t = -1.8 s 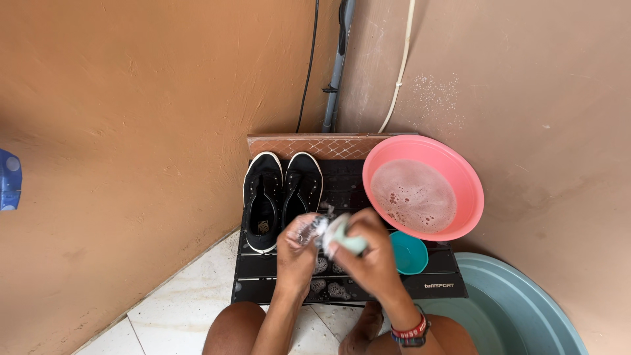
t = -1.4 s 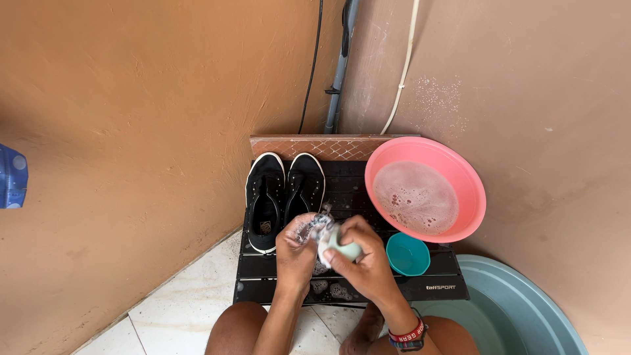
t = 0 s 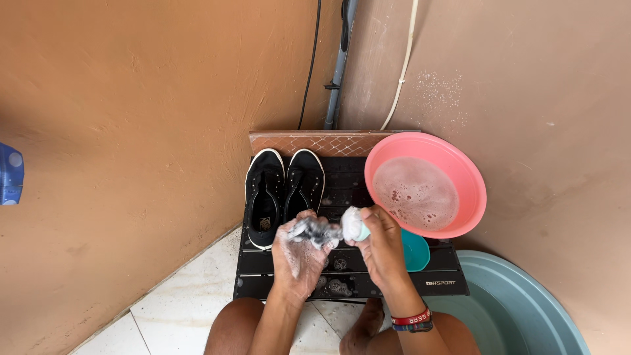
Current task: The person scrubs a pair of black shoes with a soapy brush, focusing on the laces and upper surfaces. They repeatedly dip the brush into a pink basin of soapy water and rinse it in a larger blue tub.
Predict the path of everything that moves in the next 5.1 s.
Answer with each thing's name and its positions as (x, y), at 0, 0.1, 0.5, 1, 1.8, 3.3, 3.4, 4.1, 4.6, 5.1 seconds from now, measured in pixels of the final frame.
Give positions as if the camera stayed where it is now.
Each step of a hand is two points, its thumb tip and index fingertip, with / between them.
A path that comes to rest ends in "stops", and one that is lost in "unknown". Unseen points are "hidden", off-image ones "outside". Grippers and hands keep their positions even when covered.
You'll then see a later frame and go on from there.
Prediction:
mint green scrub brush: (355, 226) (349, 229) (333, 243) (343, 239) (354, 234) (350, 237) (349, 232) (335, 237) (323, 251) (328, 249)
black shoelace: (315, 232) (310, 238) (313, 239) (313, 229) (315, 223) (315, 230) (316, 232) (302, 218) (296, 228) (290, 241)
left hand: (298, 221)/(312, 215) (278, 213)/(311, 217) (306, 221)/(323, 221) (322, 231)/(325, 213) (317, 227)/(312, 215) (319, 234)/(324, 224) (323, 235)/(325, 226) (303, 221)/(300, 218) (287, 223)/(303, 216) (273, 210)/(283, 232)
right hand: (363, 211)/(363, 220) (357, 214)/(361, 226) (337, 224)/(338, 232) (341, 226)/(346, 238) (368, 221)/(351, 217) (357, 233)/(364, 241) (350, 225)/(356, 236) (327, 244)/(336, 244) (312, 259)/(333, 261) (323, 263)/(337, 264)

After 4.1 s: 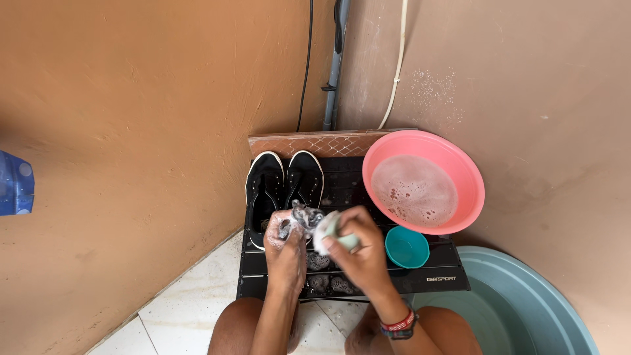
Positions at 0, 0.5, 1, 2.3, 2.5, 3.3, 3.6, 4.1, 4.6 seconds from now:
mint green scrub brush: (333, 236) (321, 249) (326, 247) (323, 247) (318, 253) (349, 251) (324, 303) (345, 274) (353, 267)
black shoelace: (302, 218) (296, 228) (290, 240) (306, 249) (305, 236) (284, 236) (284, 236) (322, 256) (297, 225)
left hand: (303, 221)/(300, 218) (286, 223)/(303, 216) (273, 210)/(283, 231) (305, 230)/(321, 228) (306, 223)/(315, 221) (261, 210)/(270, 219) (265, 210)/(274, 212) (324, 232)/(336, 239) (307, 227)/(320, 215)
right hand: (325, 242)/(334, 242) (310, 257)/(331, 259) (321, 260)/(335, 261) (305, 264)/(322, 259) (300, 270)/(326, 270) (350, 237)/(347, 246) (311, 295)/(303, 259) (339, 257)/(325, 251) (354, 250)/(340, 234)

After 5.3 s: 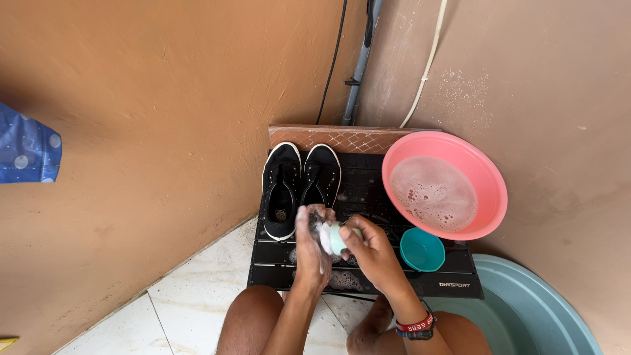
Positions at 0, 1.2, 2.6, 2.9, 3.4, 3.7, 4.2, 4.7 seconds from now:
mint green scrub brush: (335, 238) (374, 220) (357, 219) (363, 218) (353, 225) (344, 229) (353, 225) (336, 230)
black shoelace: (317, 223) (343, 232) (314, 210) (328, 218) (310, 226) (323, 227) hidden hidden
left hand: (299, 207)/(328, 206) (351, 237)/(359, 222) (312, 214)/(306, 205) (323, 217)/(332, 196) (295, 212)/(309, 203) (320, 207)/(331, 199) (343, 233)/(346, 197) (314, 210)/(333, 198)
right hand: (343, 229)/(342, 241) (382, 199)/(369, 206) (359, 209)/(355, 208) (371, 205)/(368, 214) (368, 205)/(356, 210) (345, 221)/(342, 226) (370, 213)/(356, 215) (337, 228)/(338, 223)

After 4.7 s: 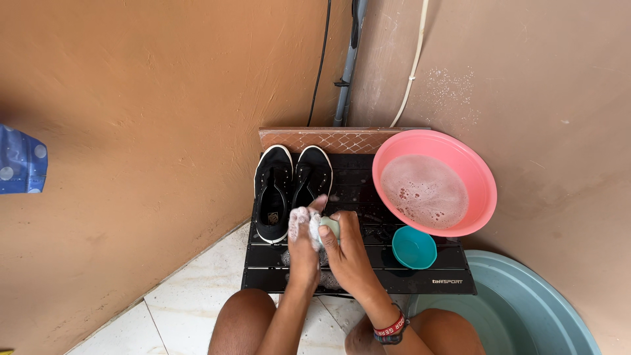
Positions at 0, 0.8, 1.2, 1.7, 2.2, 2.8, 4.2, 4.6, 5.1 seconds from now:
mint green scrub brush: (324, 231) (351, 224) (351, 227) (364, 215) (352, 227) (332, 246) (389, 212) (397, 210) (405, 202)
black shoelace: hidden (339, 214) (337, 218) (351, 241) (338, 227) (322, 230) (338, 231) (332, 241) (325, 254)
left hand: (303, 212)/(322, 199) (339, 223)/(353, 205) (342, 235)/(351, 207) (343, 235)/(354, 205) (342, 222)/(346, 198) (317, 207)/(324, 185) (346, 236)/(351, 232) (365, 251)/(357, 233) (388, 232)/(374, 204)
right hand: (325, 229)/(327, 223) (371, 200)/(351, 212) (370, 201)/(349, 210) (387, 195)/(372, 209) (371, 202)/(356, 208) (336, 220)/(326, 228) (398, 187)/(400, 205) (409, 186)/(408, 200) (418, 179)/(417, 195)

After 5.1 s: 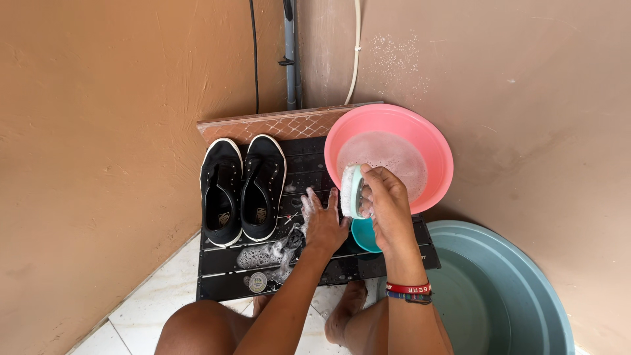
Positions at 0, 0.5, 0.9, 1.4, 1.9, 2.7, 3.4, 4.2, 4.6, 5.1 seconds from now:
mint green scrub brush: (352, 191) (357, 189) (349, 191) (287, 215) (318, 205) (312, 211) (311, 212) (323, 196) (316, 198) (309, 203)
black shoelace: hidden (329, 206) (313, 189) (276, 209) (297, 198) (284, 197) (292, 199) (311, 217) (306, 212) (298, 211)
left hand: (349, 219)/(332, 191) (330, 214)/(336, 206) (303, 181)/(315, 183) (274, 186)/(285, 185) (304, 207)/(298, 172) (292, 198)/(282, 177) (287, 192)/(290, 191) (305, 212)/(311, 209) (303, 207)/(309, 204) (290, 196)/(293, 190)
right hand: (363, 165)/(363, 183) (369, 163)/(370, 180) (360, 165)/(360, 182) (296, 187)/(296, 203) (329, 173)/(322, 196) (327, 178)/(313, 190) (322, 183)/(306, 191) (339, 169)/(325, 178) (330, 168)/(318, 179) (319, 178)/(300, 184)

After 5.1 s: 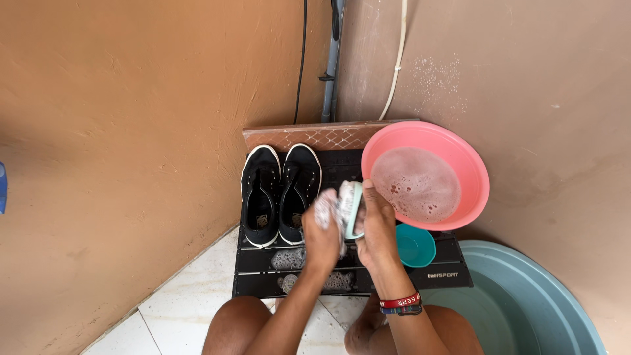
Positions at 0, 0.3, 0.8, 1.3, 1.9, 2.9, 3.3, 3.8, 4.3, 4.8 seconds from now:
mint green scrub brush: (351, 209) (346, 214) (355, 209) (346, 216) (344, 224) (362, 207) (356, 213) (352, 211) (352, 216) (338, 228)
black shoelace: (336, 217) (332, 213) (338, 219) (324, 211) (330, 218) (348, 227) (338, 215) (343, 232) (332, 217) (306, 215)
left hand: (329, 202)/(332, 196) (330, 200)/(318, 190) (336, 204)/(335, 200) (315, 181)/(335, 190) (339, 202)/(340, 176) (343, 217)/(350, 211) (327, 207)/(345, 189) (336, 218)/(339, 210) (340, 188)/(337, 189) (295, 188)/(291, 193)
right hand: (363, 186)/(342, 190) (362, 188)/(342, 191) (374, 186)/(358, 192) (363, 193)/(348, 199) (357, 196)/(343, 208) (378, 186)/(371, 201) (370, 188)/(364, 201) (367, 191)/(361, 207) (370, 193)/(356, 199) (350, 195)/(336, 210)

